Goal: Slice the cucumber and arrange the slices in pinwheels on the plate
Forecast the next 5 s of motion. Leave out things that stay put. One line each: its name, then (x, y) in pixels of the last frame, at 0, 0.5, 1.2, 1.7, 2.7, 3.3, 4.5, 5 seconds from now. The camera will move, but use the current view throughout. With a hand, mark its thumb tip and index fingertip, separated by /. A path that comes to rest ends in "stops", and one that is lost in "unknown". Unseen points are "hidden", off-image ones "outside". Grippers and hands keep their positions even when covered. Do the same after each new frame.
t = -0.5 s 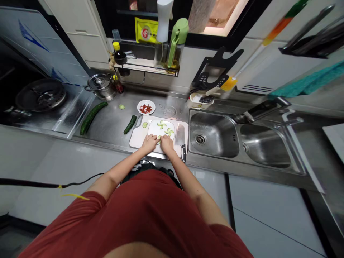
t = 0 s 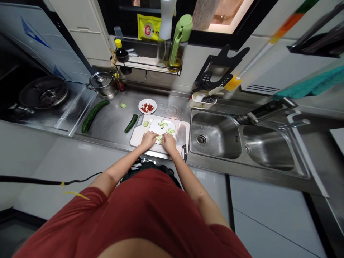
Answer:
thin cucumber slice: (146, 124) (146, 124) (146, 124) (147, 121) (160, 125) (159, 125) (160, 123) (159, 126)
left hand: (155, 137)/(159, 136) (145, 125)/(143, 123) (145, 124)/(145, 124) (149, 122)/(148, 121) (160, 124)/(159, 124) (159, 120)/(160, 130) (158, 122)/(158, 117) (157, 124)/(157, 120)
right hand: (163, 138)/(162, 137) (169, 138)/(167, 136) (170, 139)/(167, 137) (169, 137)/(167, 136) (160, 125)/(160, 127) (162, 125)/(161, 126) (161, 125)/(161, 127) (159, 126)/(159, 128)

